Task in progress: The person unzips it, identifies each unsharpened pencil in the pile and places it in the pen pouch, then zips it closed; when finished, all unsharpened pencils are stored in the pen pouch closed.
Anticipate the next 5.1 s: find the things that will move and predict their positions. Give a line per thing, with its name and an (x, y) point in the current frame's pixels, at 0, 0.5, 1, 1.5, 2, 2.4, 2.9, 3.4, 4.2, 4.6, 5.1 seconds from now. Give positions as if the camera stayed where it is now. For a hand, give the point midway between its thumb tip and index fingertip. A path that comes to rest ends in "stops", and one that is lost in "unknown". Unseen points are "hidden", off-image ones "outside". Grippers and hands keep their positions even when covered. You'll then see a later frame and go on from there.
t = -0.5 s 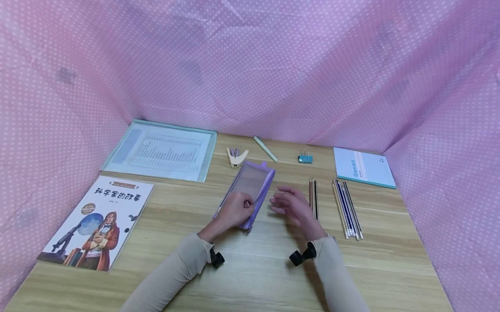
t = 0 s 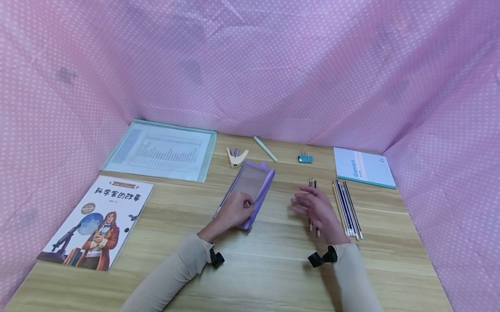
right hand: (300, 192) (325, 192) (348, 193) (363, 198) (362, 204) (360, 205) stops

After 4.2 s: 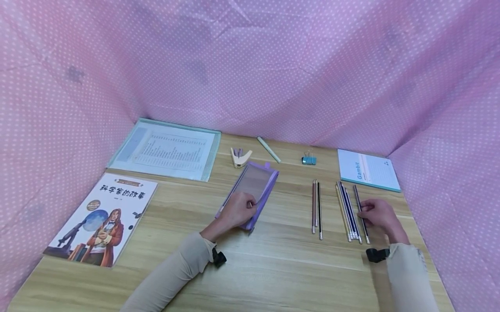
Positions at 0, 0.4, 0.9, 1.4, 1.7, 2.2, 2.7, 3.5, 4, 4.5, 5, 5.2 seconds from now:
blue striped pencil: (361, 213) (364, 212) (365, 211) (365, 211) (363, 209) (357, 208) (346, 207) (323, 204) (308, 204) (291, 202) (279, 201) (274, 201)
right hand: (362, 213) (365, 211) (363, 210) (367, 209) (363, 207) (358, 207) (347, 205) (322, 200) (306, 200) (290, 200) (278, 198) (273, 198)

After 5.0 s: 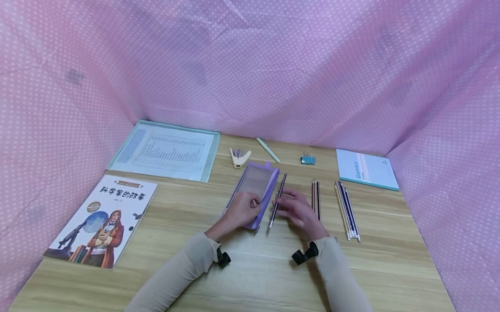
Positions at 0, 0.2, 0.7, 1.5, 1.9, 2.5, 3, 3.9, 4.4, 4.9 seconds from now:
right hand: (277, 197) (273, 198) (269, 196) (271, 193) (285, 190) (315, 191) (338, 196) (354, 201) (354, 204) (350, 208)

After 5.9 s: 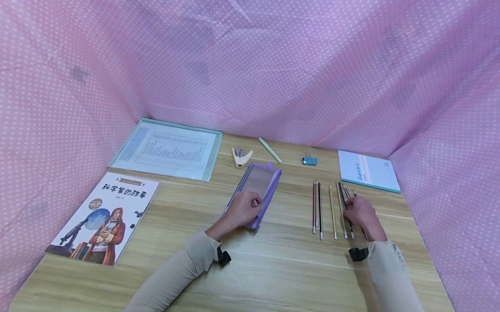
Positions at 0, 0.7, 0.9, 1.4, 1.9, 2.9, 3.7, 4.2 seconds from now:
black striped pencil: (347, 211) (347, 210) (349, 210) (349, 208) (349, 207) (340, 206) (310, 206) (288, 205)
right hand: (347, 211) (348, 212) (350, 210) (349, 209) (350, 206) (341, 205) (308, 203) (286, 203)

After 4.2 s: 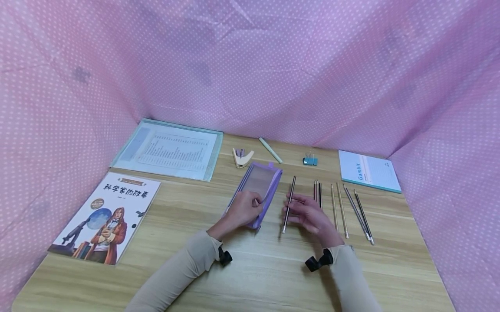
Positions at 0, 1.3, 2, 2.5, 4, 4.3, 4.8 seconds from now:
black striped pencil: (289, 205) (267, 204) hidden hidden hidden hidden hidden
right hand: (287, 203) (270, 196) (273, 195) (289, 194) (347, 198) (350, 201) (351, 207)

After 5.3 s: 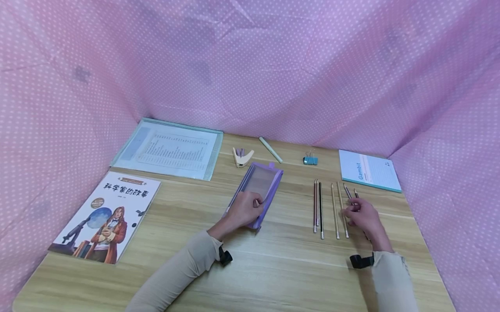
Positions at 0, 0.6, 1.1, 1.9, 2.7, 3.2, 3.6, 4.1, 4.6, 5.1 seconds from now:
yellow pencil: (343, 211) (343, 211) (344, 211) (346, 210) (346, 209) (345, 209) (344, 208) (340, 207) (329, 205) (311, 205)
right hand: (346, 208) (343, 210) (344, 210) (347, 211) (345, 209) (345, 207) (344, 207) (340, 205) (329, 203) (310, 202)

